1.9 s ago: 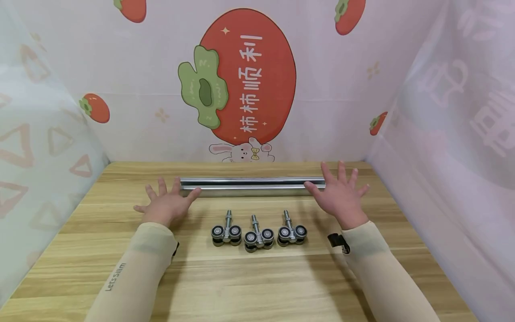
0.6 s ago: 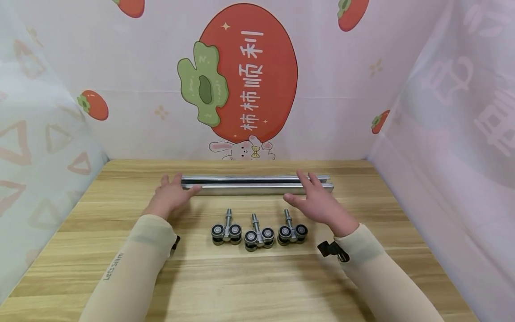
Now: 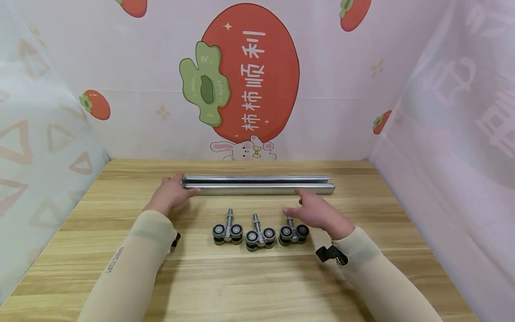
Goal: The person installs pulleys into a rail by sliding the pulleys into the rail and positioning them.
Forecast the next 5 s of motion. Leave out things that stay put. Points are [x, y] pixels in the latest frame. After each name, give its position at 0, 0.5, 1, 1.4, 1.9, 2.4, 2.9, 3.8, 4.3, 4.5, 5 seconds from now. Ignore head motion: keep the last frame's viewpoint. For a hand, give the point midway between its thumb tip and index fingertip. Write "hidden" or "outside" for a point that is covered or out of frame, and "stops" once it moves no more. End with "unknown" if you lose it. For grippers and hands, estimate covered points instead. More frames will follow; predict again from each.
metal four-wheel pulley with bolt: [293, 231] [293, 231] [293, 231] [293, 230] [293, 230] [295, 229] [296, 224] [294, 219] stops
right hand: [286, 200] [285, 213] [283, 217] [282, 219] [283, 219] [286, 215] [288, 207] [289, 202] [291, 209] [292, 212] [291, 215]

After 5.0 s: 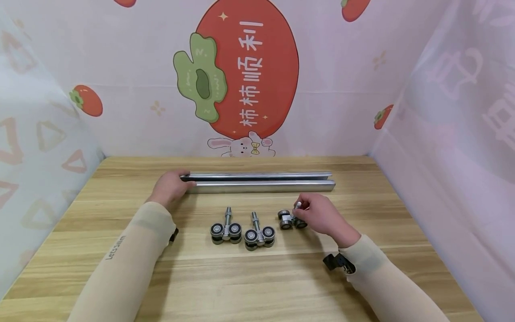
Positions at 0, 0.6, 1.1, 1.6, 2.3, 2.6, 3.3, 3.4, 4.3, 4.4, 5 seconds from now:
metal four-wheel pulley with bolt: [293, 217] [301, 216] [315, 213] [328, 208] [342, 200] [347, 197] [360, 190] [361, 189] [355, 183] [353, 183] [347, 182]
right hand: [291, 213] [300, 211] [314, 206] [328, 199] [344, 192] [350, 189] [365, 182] [366, 181] [360, 174] [358, 174] [350, 173]

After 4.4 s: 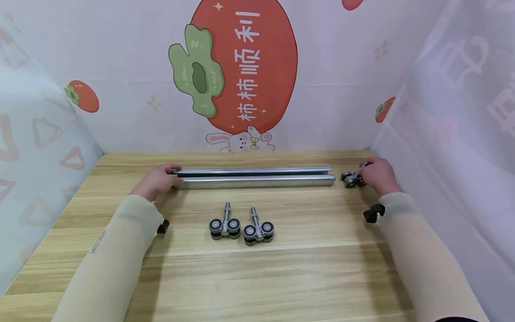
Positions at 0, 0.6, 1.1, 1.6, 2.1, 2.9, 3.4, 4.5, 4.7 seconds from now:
metal four-wheel pulley with bolt: [354, 178] [347, 177] [342, 176] [341, 176] [339, 176] [314, 171] [290, 170] [243, 169] [230, 169]
right hand: [358, 169] [351, 168] [343, 168] [341, 167] [339, 167] [312, 168] [288, 169] [239, 169] [227, 169]

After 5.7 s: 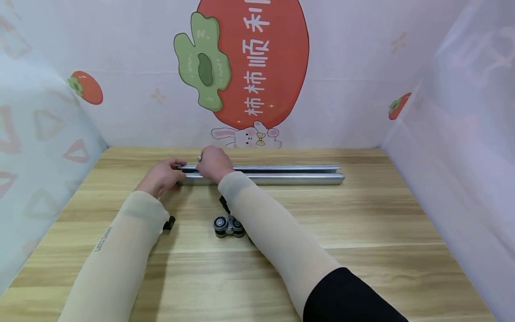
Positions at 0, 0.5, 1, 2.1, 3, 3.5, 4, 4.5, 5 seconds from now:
metal four-wheel pulley with bolt: [199, 165] [189, 167] stops
right hand: [195, 166] [187, 167] [182, 167] [257, 167] [261, 206] [258, 207] [256, 209] [253, 213] [259, 203]

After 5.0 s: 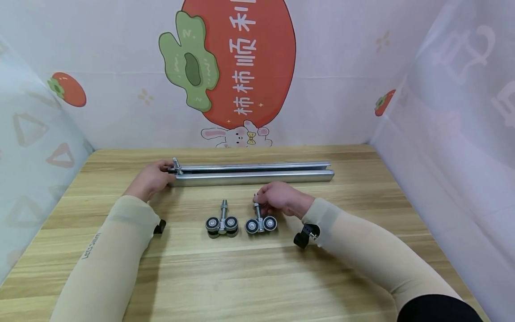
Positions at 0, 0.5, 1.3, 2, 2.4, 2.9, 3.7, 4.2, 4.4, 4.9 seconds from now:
metal four-wheel pulley with bolt: [261, 222] [266, 207] [266, 210] [280, 207] [298, 203] [321, 197] [362, 187] [386, 182] [385, 179] [375, 176]
right hand: [250, 202] [257, 190] [263, 203] [279, 200] [298, 195] [323, 189] [364, 179] [391, 174] [390, 171] [379, 166]

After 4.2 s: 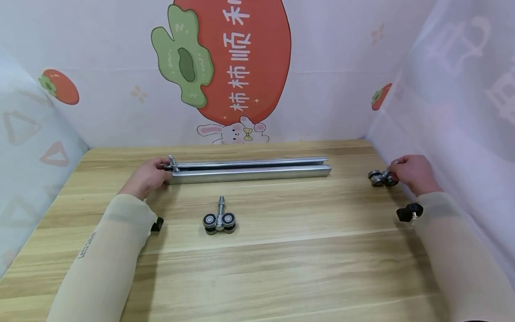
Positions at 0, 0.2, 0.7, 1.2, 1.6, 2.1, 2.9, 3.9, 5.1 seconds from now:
metal four-wheel pulley with bolt: [383, 177] [382, 174] [372, 171] [349, 167] [339, 166] [336, 166] [328, 166] [307, 162] [259, 163]
right hand: [388, 168] [387, 166] [376, 161] [354, 159] [341, 158] [341, 159] [327, 156] [305, 157] [254, 161]

